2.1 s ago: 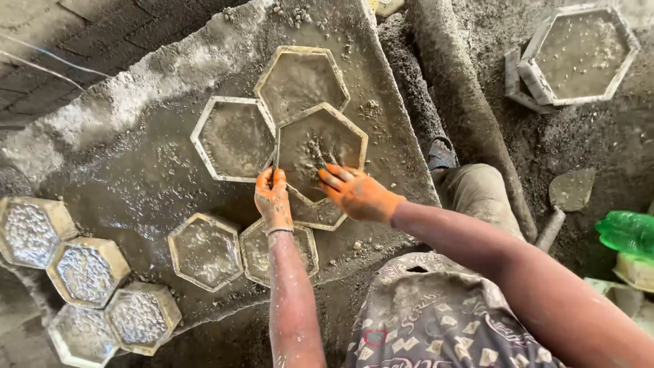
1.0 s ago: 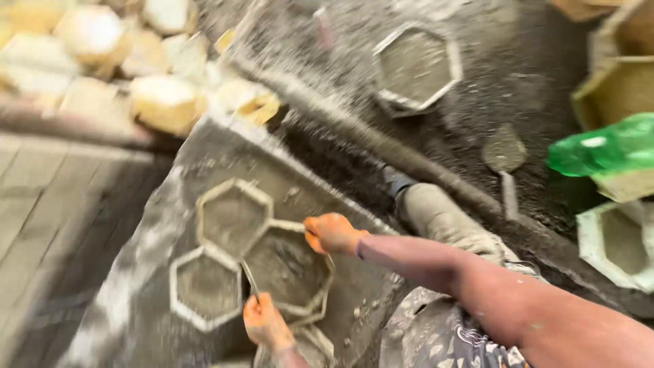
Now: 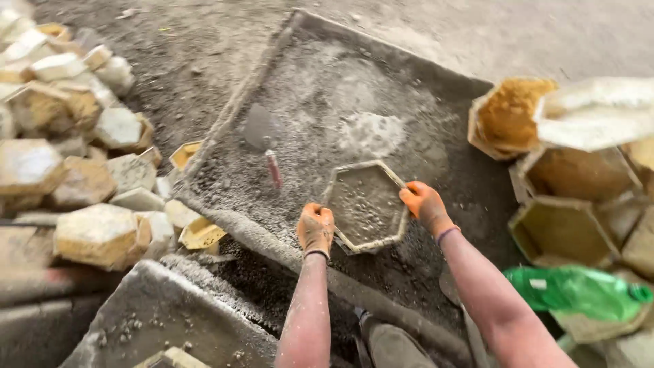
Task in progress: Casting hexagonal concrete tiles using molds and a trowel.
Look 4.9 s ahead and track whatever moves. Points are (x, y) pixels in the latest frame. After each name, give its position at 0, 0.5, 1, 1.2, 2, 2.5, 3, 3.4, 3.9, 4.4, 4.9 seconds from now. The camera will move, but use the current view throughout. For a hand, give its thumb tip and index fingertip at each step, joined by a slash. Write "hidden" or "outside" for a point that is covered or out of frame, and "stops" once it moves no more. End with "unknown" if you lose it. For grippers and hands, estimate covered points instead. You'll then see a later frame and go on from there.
beige hexagonal mold with concrete: (366, 204) (345, 190) stops
beige hexagonal mold with concrete: outside outside outside outside (300, 348) (333, 192) (355, 180) (367, 185) stops
beige hexagonal mold with concrete: (172, 361) (172, 361) (172, 361) (172, 361) (172, 361) (172, 361) (172, 361) (172, 361) (227, 336) outside outside
left hand: (322, 211)/(321, 213) (325, 340)/(327, 332) outside outside outside (297, 213)/(295, 216) (313, 227)/(312, 228) (195, 344)/(213, 357) outside outside outside
right hand: (400, 193)/(399, 192) (386, 249)/(391, 235) outside outside (334, 344)/(336, 336) (363, 167)/(365, 158) (385, 166)/(387, 153) (422, 279)/(424, 270) (347, 365)/(346, 340) outside/(307, 364) outside

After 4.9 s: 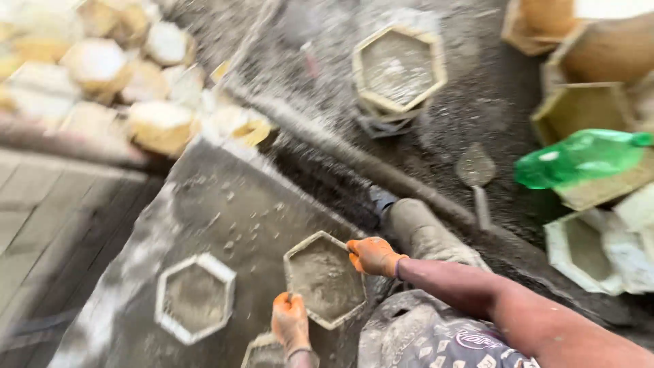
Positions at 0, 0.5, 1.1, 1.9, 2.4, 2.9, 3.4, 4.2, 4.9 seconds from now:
beige hexagonal mold with concrete: (325, 279) (383, 94) (392, 53) (441, 59) stops
white hexagonal mold with concrete: (195, 297) (195, 297) (195, 297) (248, 283) (346, 286) (379, 280) (435, 88) (445, 42) hidden
beige hexagonal mold with concrete: (268, 355) (268, 355) (268, 355) (268, 355) (268, 355) (268, 355) (268, 355) (268, 355) outside
left hand: (293, 291)/(289, 290) (343, 97)/(338, 99) (356, 64)/(348, 67) (284, 274)/(296, 274) (380, 307)/(384, 308) (353, 305)/(353, 307) (393, 110)/(390, 116) (402, 124)/(408, 130) outside
right hand: (350, 251)/(351, 249) (422, 79)/(422, 72) (442, 31)/(437, 35) (414, 234)/(409, 224) (359, 253)/(353, 236) (391, 252)/(397, 252) (470, 65)/(471, 68) (499, 16)/(489, 16) (349, 354)/(345, 342)

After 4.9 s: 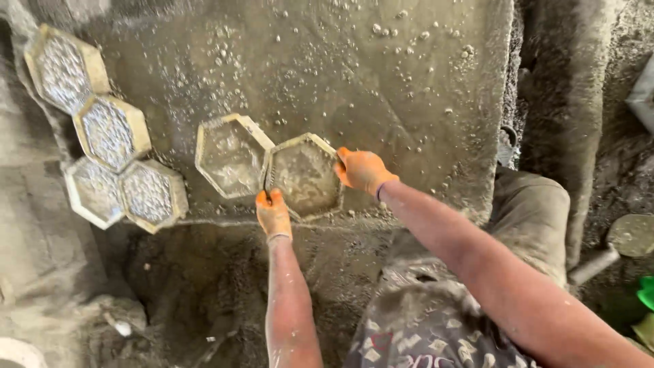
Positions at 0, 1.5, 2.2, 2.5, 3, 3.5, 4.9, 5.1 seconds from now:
beige hexagonal mold with concrete: (305, 177) outside hidden hidden hidden hidden hidden hidden
beige hexagonal mold with concrete: (233, 155) hidden (271, 156) (269, 164) (350, 200) (375, 196) outside outside
left hand: (275, 188)/(271, 189) outside (291, 171)/(302, 172) (298, 177)/(301, 179) (383, 218)/(393, 229) (338, 192)/(335, 189) outside outside
right hand: (339, 163)/(344, 154) outside (564, 209)/(561, 198) (488, 211)/(487, 201) (405, 195)/(411, 185) (407, 185)/(409, 184) outside outside

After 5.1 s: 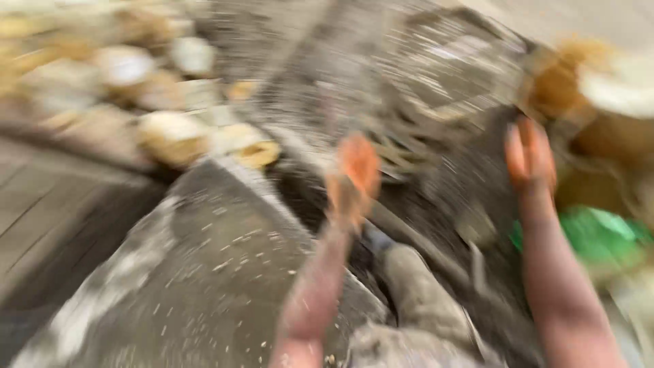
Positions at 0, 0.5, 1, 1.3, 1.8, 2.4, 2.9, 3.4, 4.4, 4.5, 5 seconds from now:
beige hexagonal mold with pebbly concrete: outside outside outside outside outside outside outside outside (316, 238) stops
cement-covered gray-handled trowel: (474, 235) (483, 216) (475, 246) (378, 287) (333, 346) (338, 350) (418, 330) (359, 325) (381, 322) (385, 314) (394, 306)
left hand: (347, 147)/(356, 138) outside outside outside outside outside outside outside outside outside outside
right hand: (512, 132)/(519, 123) (489, 238)/(490, 242) (491, 276)/(498, 285) (410, 323)/(415, 309) outside/(384, 364) outside/(375, 366) (438, 351)/(446, 349) (386, 357)/(394, 352) (406, 360)/(414, 356) (411, 353)/(420, 349) (413, 343)/(421, 340)

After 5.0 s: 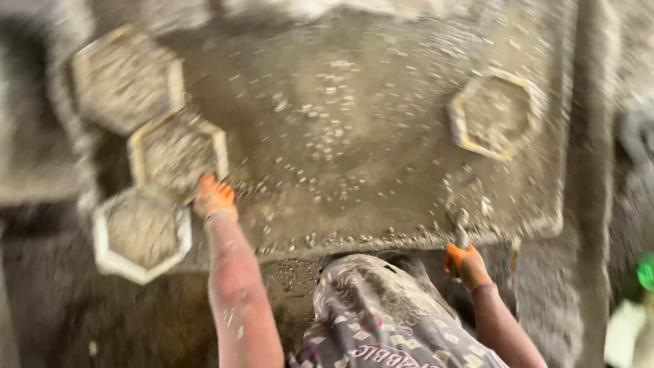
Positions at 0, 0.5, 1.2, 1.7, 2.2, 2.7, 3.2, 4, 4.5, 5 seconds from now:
beige hexagonal mold with pebbly concrete: (178, 156) (261, 165) (454, 109) (511, 135) stops
beige hexagonal mold with pebbly concrete: (128, 80) (128, 80) (128, 80) (128, 80) (128, 80) (128, 80) (128, 80) (128, 80) (212, 91) (233, 145)
cement-covered gray-handled trowel: (465, 209) (448, 211) (475, 219) (450, 194) (320, 198) (276, 236) (432, 171) (502, 121) (521, 161) (477, 179)
left hand: (205, 176)/(211, 182) (284, 183)/(284, 191) (446, 147)/(441, 161) (389, 192)/(374, 185) (240, 202)/(216, 194) (266, 227)/(256, 217) (368, 205)/(364, 194) (334, 196)/(331, 195) (229, 123)/(238, 135) (280, 158)/(290, 160)
right hand: (448, 243)/(450, 247) (440, 248)/(443, 255) (477, 256)/(475, 265) (462, 228)/(462, 231) (345, 232)/(354, 235) (290, 262)/(301, 258) (443, 211)/(436, 212) (518, 139)/(493, 146) (525, 185)/(508, 201) (487, 224)/(479, 224)

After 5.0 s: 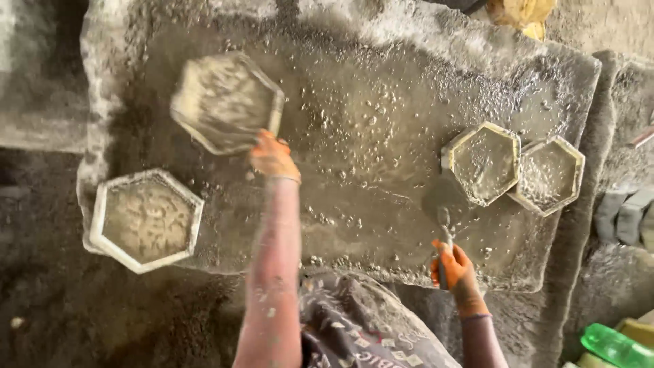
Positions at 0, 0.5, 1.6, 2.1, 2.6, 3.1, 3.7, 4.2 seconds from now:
beige hexagonal mold with pebbly concrete: (228, 103) (403, 231) (448, 242) stops
white hexagonal mold with pebbly concrete: (146, 220) (146, 220) (322, 203) (331, 221) stops
cement-covered gray-handled trowel: (445, 208) (454, 214) (434, 206) (417, 143) (316, 132) (327, 146) (416, 207) (514, 175)
left hand: (261, 135)/(271, 141) (372, 250)/(387, 247) (360, 220)/(358, 218) (283, 186)/(248, 173) (283, 140)/(247, 124) (314, 124)/(316, 111) (321, 220)/(319, 203) (295, 222)/(291, 209)
right hand: (445, 250)/(435, 249) (452, 260)/(441, 252) (435, 249)/(423, 242) (423, 182)/(420, 188) (342, 162)/(351, 172) (335, 177)/(335, 184) (427, 257)/(413, 253) (482, 212)/(494, 212)

